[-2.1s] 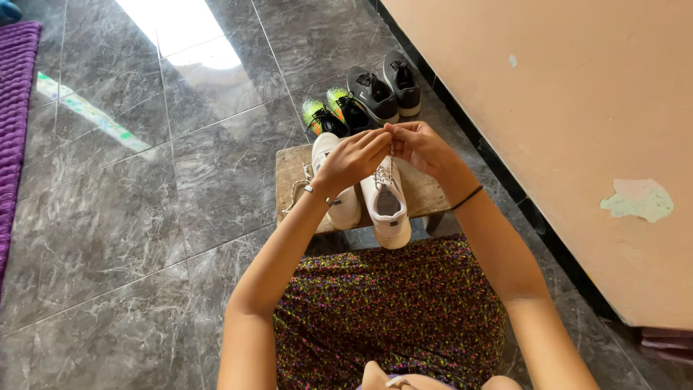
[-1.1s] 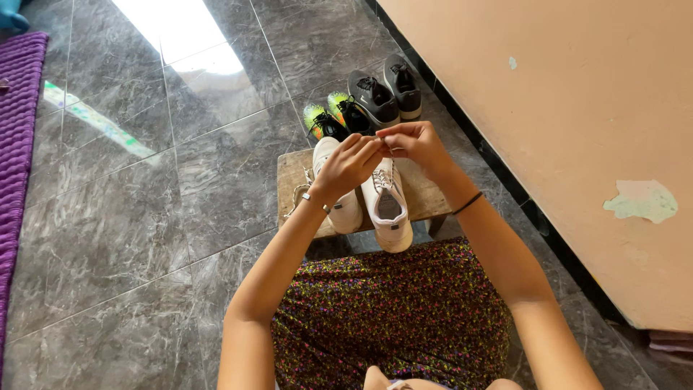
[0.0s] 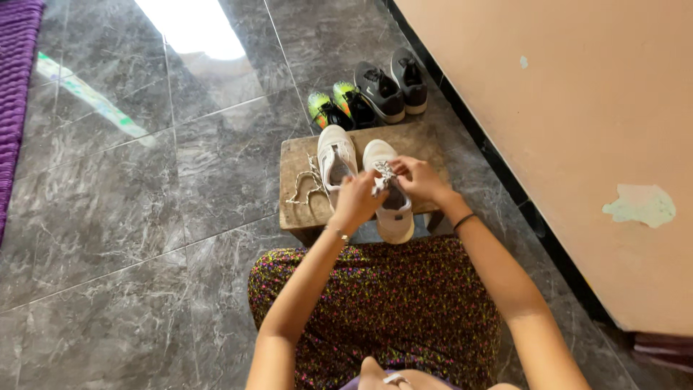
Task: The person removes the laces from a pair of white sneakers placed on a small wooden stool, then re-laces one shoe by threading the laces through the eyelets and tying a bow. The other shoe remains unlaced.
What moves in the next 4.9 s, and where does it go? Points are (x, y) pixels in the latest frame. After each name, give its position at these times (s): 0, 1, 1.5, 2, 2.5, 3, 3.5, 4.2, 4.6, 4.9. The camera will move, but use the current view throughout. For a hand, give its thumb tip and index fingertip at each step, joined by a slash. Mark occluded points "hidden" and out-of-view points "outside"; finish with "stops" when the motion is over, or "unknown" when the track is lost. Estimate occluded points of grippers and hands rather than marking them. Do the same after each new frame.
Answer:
white sneaker: (390, 195) (392, 195) (389, 192) (386, 192) (388, 193) (388, 190) (393, 191) (391, 198) (397, 205) (401, 204)
left hand: (384, 192)/(378, 181) (372, 162)/(379, 167) (379, 159)/(384, 162) (383, 165)/(386, 155) (387, 169)/(392, 163) (377, 165)/(381, 162) (381, 170)/(383, 164) (371, 187)/(369, 187) (372, 201)/(352, 179) (366, 208)/(355, 188)
right hand: (400, 176)/(392, 163) (402, 157)/(395, 163) (396, 162)/(393, 159) (394, 167)/(387, 163) (395, 167)/(393, 159) (388, 183)/(382, 172) (382, 167)/(382, 161) (404, 165)/(402, 167) (406, 187)/(415, 176) (417, 198)/(414, 193)

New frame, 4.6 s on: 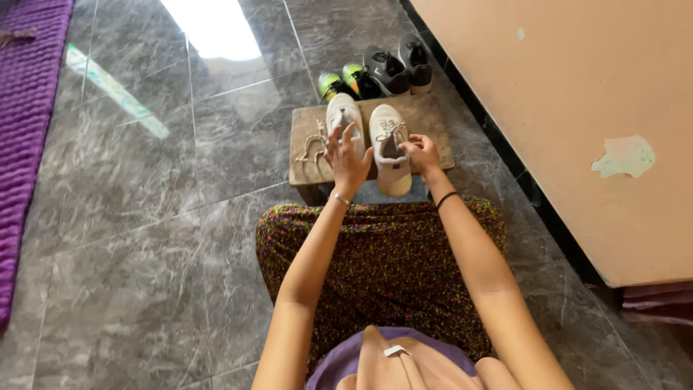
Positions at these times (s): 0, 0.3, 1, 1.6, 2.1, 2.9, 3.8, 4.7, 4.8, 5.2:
white sneaker: (391, 151) (396, 152) (453, 149) (453, 132) stops
loose speckled white shoelace: (313, 146) (313, 146) (313, 146) (299, 150) (329, 147) (381, 127) (385, 204) stops
left hand: (370, 150)/(352, 128) (364, 158)/(355, 138) (348, 146)/(339, 128) (322, 119)/(317, 119) (327, 158)/(322, 156) (311, 121)/(315, 135) (353, 136)/(357, 131) (352, 116)/(348, 116) (343, 112)/(348, 114) (347, 117)/(348, 115)
right hand: (402, 144)/(410, 136) (412, 156)/(410, 154) (468, 148)/(465, 144) (376, 112)/(377, 108) (325, 125)/(329, 125) (474, 98)/(474, 94) (380, 106)/(373, 98) (355, 111)/(356, 112) (355, 113)/(358, 113) (355, 117)/(357, 115)

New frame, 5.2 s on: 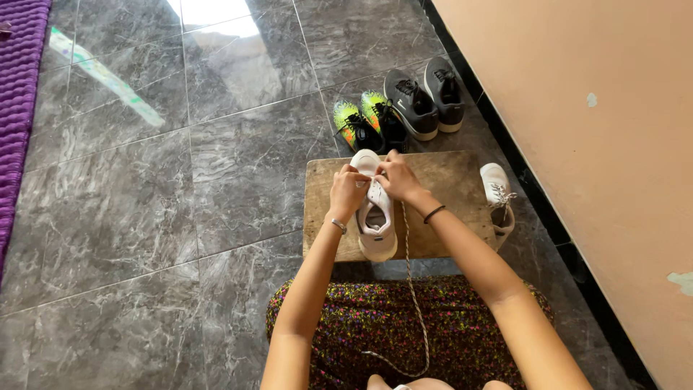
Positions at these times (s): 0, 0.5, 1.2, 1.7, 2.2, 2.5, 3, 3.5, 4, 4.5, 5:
white sneaker: (374, 207) (374, 206) (402, 216) (405, 228) (405, 229) (407, 225) (406, 226) (403, 222) stops
loose speckled white shoelace: (412, 286) (409, 289) (405, 295) (408, 306) (416, 309) (419, 309) (418, 312) (413, 308) (414, 310) (418, 307) (420, 310)
left hand: (369, 184)/(370, 180) (368, 180)/(369, 178) (399, 190)/(402, 184) (396, 197)/(396, 191) (393, 183)/(389, 177) (406, 217)/(387, 189) (389, 186)/(385, 184) (382, 185)/(378, 184) (382, 186)/(379, 187) (382, 187)/(382, 184) (386, 185)/(385, 183)
right hand: (376, 179)/(379, 176) (375, 174)/(373, 177) (406, 181)/(410, 179) (401, 193)/(405, 180) (397, 185)/(393, 180) (399, 178)/(398, 170) (396, 187)/(397, 188) stops

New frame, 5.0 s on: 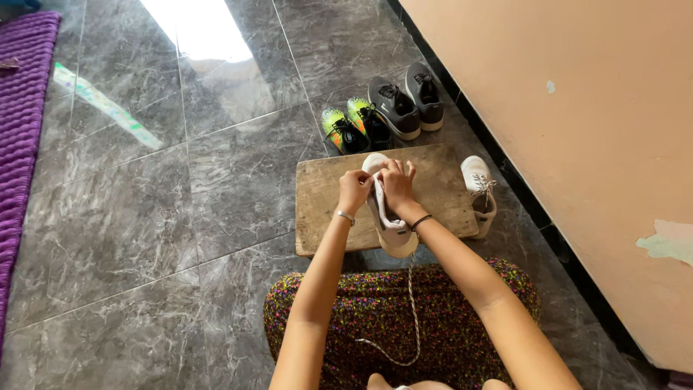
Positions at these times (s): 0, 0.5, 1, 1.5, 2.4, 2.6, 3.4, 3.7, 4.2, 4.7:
loose speckled white shoelace: (412, 295) (412, 295) (411, 293) (411, 293) (415, 244) (416, 266) (421, 263) (424, 264) (353, 183) (356, 182)
left hand: (372, 177)/(371, 175) (373, 178)/(372, 179) (371, 171)/(367, 172) (369, 174)/(369, 174) (373, 144)/(359, 123) (360, 112)/(367, 102) (372, 186)/(365, 178) (337, 174)/(342, 168) (326, 147)/(334, 145) (305, 159)/(307, 157)
right hand: (378, 178)/(379, 178) (379, 182)/(379, 179) (377, 179)/(378, 177) (374, 175)/(375, 174) (334, 103)/(338, 103) (353, 116)/(350, 101) (399, 351)/(406, 348) (418, 344)/(424, 340) (389, 207)/(394, 199) (371, 204)/(365, 180)

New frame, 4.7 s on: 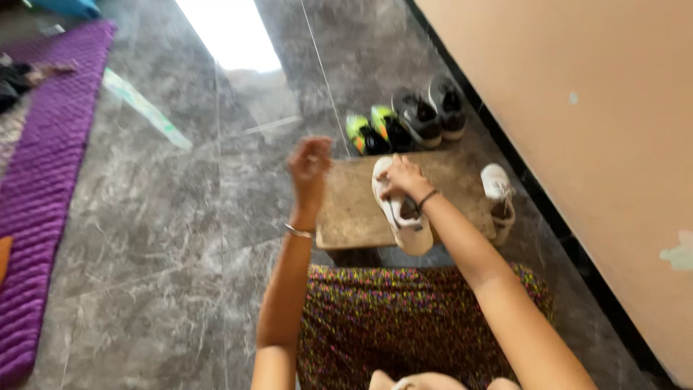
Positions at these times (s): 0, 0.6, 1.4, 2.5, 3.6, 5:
white sneaker: (403, 206) (385, 209) (385, 209) (388, 206) (419, 208) (413, 192)
loose speckled white shoelace: (372, 172) (375, 171) (368, 129) (401, 155) (415, 106) (412, 152)
left hand: (327, 145)/(329, 144) (332, 85)/(336, 80) (364, 70)/(366, 62) (375, 202)/(367, 201) (396, 37)/(403, 21) (320, 121)/(302, 119)
right hand: (384, 201)/(380, 179) (411, 106)/(393, 100) (368, 70)/(370, 66) (410, 86)/(411, 86) (417, 28)/(411, 29) (506, 105)/(505, 108)

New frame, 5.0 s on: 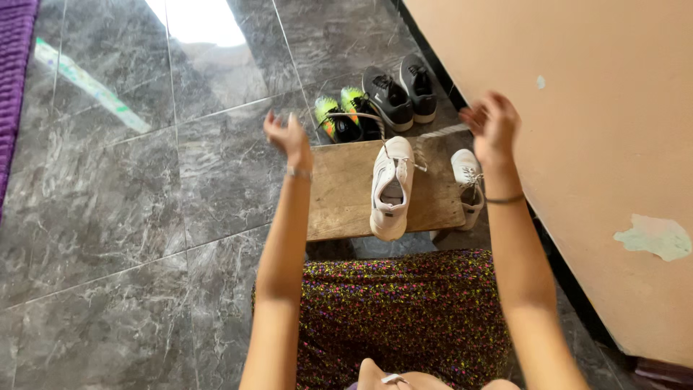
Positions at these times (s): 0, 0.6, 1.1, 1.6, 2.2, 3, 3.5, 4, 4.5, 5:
white sneaker: (392, 187) (385, 180) (386, 186) (388, 194) (387, 198) (393, 198) (390, 186) (377, 183) (383, 201) (389, 198)
loose speckled white shoelace: (390, 146) (374, 147) (374, 147) (377, 160) (375, 164) (366, 179) (374, 165) (356, 156) (389, 159) (381, 167)
left hand: (292, 113)/(271, 111) (380, 168)/(379, 156) (377, 170)/(381, 160) (381, 174)/(382, 167) (360, 162)/(363, 155) (278, 205)/(268, 203) (386, 206)/(383, 188) (365, 84)/(383, 86) (387, 120)/(389, 118) (391, 173)/(390, 174)
right hand: (484, 97)/(483, 100) (391, 159)/(392, 158) (390, 165)/(391, 165) (387, 169)/(389, 167) (379, 179)/(389, 166) (388, 169)/(400, 156) (371, 117)/(366, 120) (380, 133)/(386, 124) (384, 192)/(389, 173) (406, 178)/(405, 175)

